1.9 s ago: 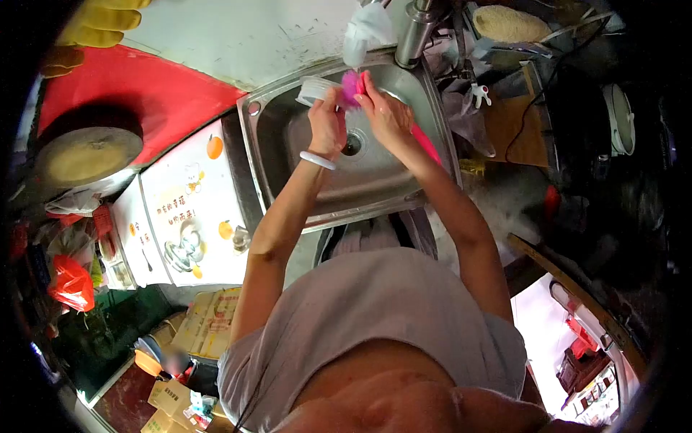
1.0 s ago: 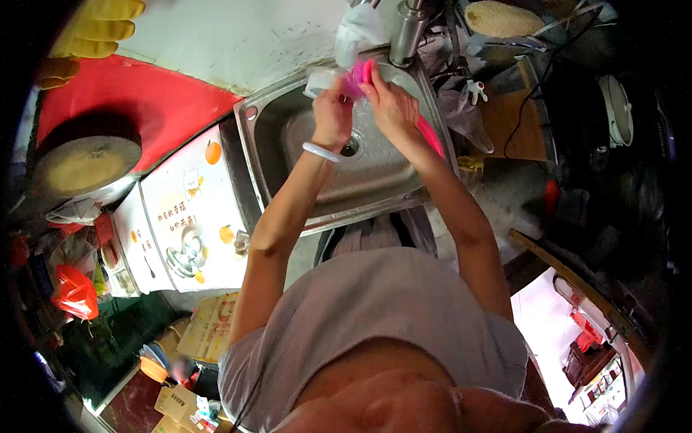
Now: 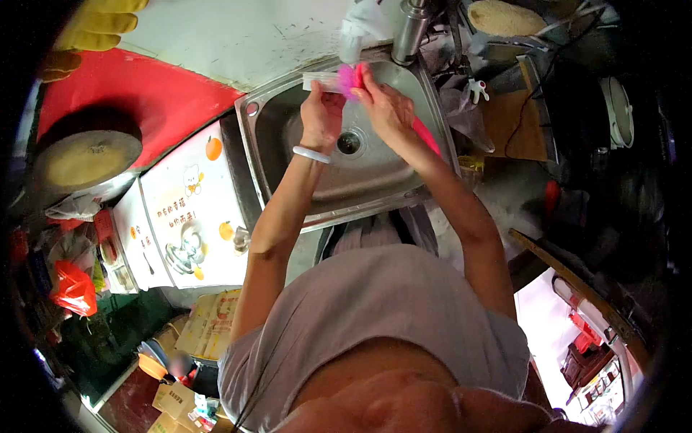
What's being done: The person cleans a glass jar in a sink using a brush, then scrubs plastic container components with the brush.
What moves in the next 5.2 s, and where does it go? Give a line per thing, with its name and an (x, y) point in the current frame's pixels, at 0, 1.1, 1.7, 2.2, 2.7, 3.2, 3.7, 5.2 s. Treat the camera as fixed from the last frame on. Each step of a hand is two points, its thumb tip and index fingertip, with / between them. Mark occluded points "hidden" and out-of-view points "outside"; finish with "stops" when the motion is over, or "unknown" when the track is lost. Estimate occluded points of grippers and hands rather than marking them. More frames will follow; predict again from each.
pink long-handled scrub brush: (354, 79) (366, 77) (365, 92) (342, 74) (363, 94) (368, 109) (381, 79) (328, 84)
translucent plastic ring: (327, 82) (326, 77) (327, 83) (323, 90) (322, 84) (324, 96) (346, 84) (332, 100)
left hand: (313, 82)/(333, 76) (324, 76)/(344, 73) (332, 85)/(340, 85) (330, 90)/(338, 88) (312, 84)/(325, 80) (308, 91)/(322, 87) (331, 81)/(346, 81) (343, 120)/(341, 109)
right hand: (359, 93)/(368, 67) (357, 92)/(385, 68) (359, 95)/(376, 72) (349, 86)/(364, 58) (358, 101)/(372, 76) (368, 117)/(380, 92) (365, 90)/(370, 89) (341, 88)/(336, 63)

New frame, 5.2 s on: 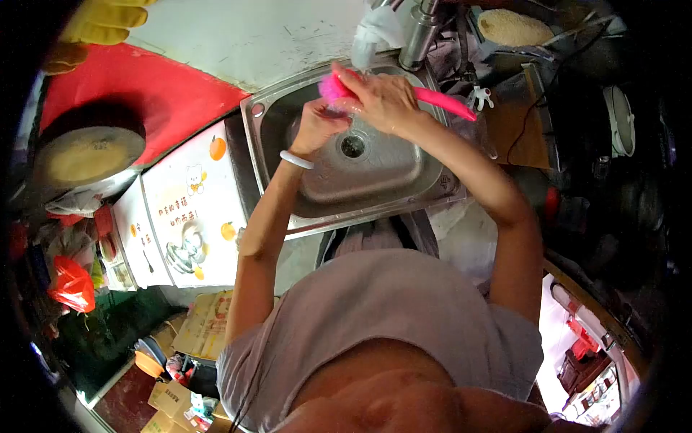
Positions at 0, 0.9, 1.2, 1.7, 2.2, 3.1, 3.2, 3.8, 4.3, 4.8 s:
pink long-handled scrub brush: (337, 88) (333, 93) (348, 84) (387, 116) (391, 95) (343, 83) (342, 82) (402, 86) (415, 86) (422, 91)
translucent plastic ring: (341, 104) (338, 109) (347, 106) (381, 82) (366, 81) (317, 100) (316, 102) (351, 89) (379, 96) (372, 104)
left hand: (351, 124)/(349, 114) (352, 124)/(350, 115) (352, 129)/(352, 123) (358, 78)/(364, 76) (360, 72)/(368, 71) (324, 94)/(337, 93) (325, 96)/(338, 93) (356, 100)/(361, 100) (364, 81)/(378, 88) (376, 99)/(381, 98)
right hand: (350, 92)/(346, 67) (344, 95)/(338, 69) (359, 88)/(354, 63) (394, 99)/(382, 105) (390, 105)/(409, 89) (346, 95)/(356, 70) (346, 91)/(354, 68) (393, 97)/(402, 83) (394, 100)/(396, 96) (402, 98)/(403, 102)

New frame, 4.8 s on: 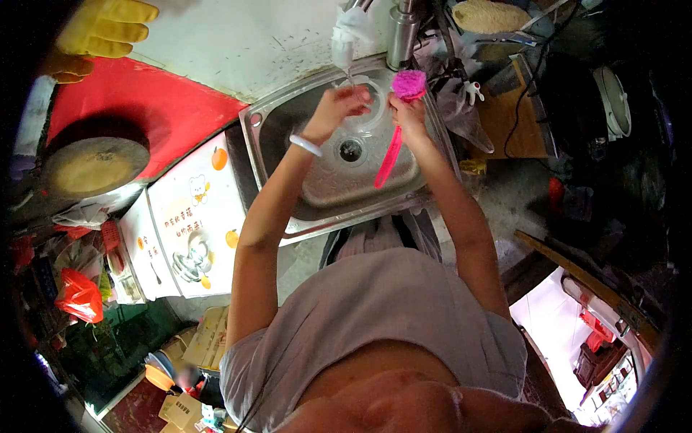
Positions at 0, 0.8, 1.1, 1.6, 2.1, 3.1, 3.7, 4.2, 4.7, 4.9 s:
pink long-handled scrub brush: (409, 88) (374, 67) (359, 68) (343, 103) (357, 69) (341, 88) (383, 86) (361, 86) (357, 94) (349, 89)
translucent plastic ring: (361, 104) (347, 108) (340, 110) (354, 99) (376, 77) (353, 86) (381, 79) (356, 97) (349, 92) (348, 104)
left hand: (363, 97)/(368, 97) (321, 101)/(331, 102) (322, 104)/(330, 107) (311, 92)/(339, 91) (334, 84)/(362, 88) (348, 106)/(341, 77) (372, 83)/(371, 63) (349, 87)/(350, 85) (343, 88)/(342, 83) (341, 80)/(344, 92)
right hand: (390, 96)/(391, 100) (361, 89)/(368, 85) (348, 90)/(359, 88) (346, 110)/(355, 87) (354, 83)/(363, 70) (346, 102)/(355, 81) (378, 99)/(387, 99) (375, 98)/(362, 82) (362, 113)/(355, 96) (363, 102)/(352, 89)

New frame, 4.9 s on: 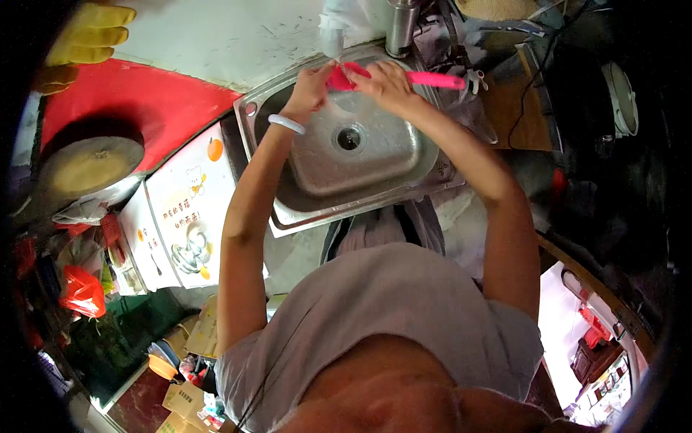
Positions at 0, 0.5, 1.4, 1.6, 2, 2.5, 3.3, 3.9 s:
pink long-handled scrub brush: (344, 77) (387, 72) (359, 46) (339, 83) (347, 86) (351, 82) (338, 66) (407, 49)
translucent plastic ring: (343, 93) (342, 83) (324, 91) (327, 86) (342, 75) (357, 66) (334, 86) (368, 81)
left hand: (335, 68)/(339, 80) (323, 88)/(332, 90) (301, 78)/(312, 84) (307, 74)/(313, 70) (328, 56)/(335, 56) (349, 49)/(354, 50) (316, 66)/(324, 73) (337, 57)/(360, 56)
right hand: (358, 90)/(347, 78) (378, 82)/(381, 85) (341, 68)/(358, 40) (337, 81)/(340, 68) (351, 91)/(355, 86) (358, 83)/(359, 86) (354, 74)/(351, 55) (389, 69)/(389, 64)

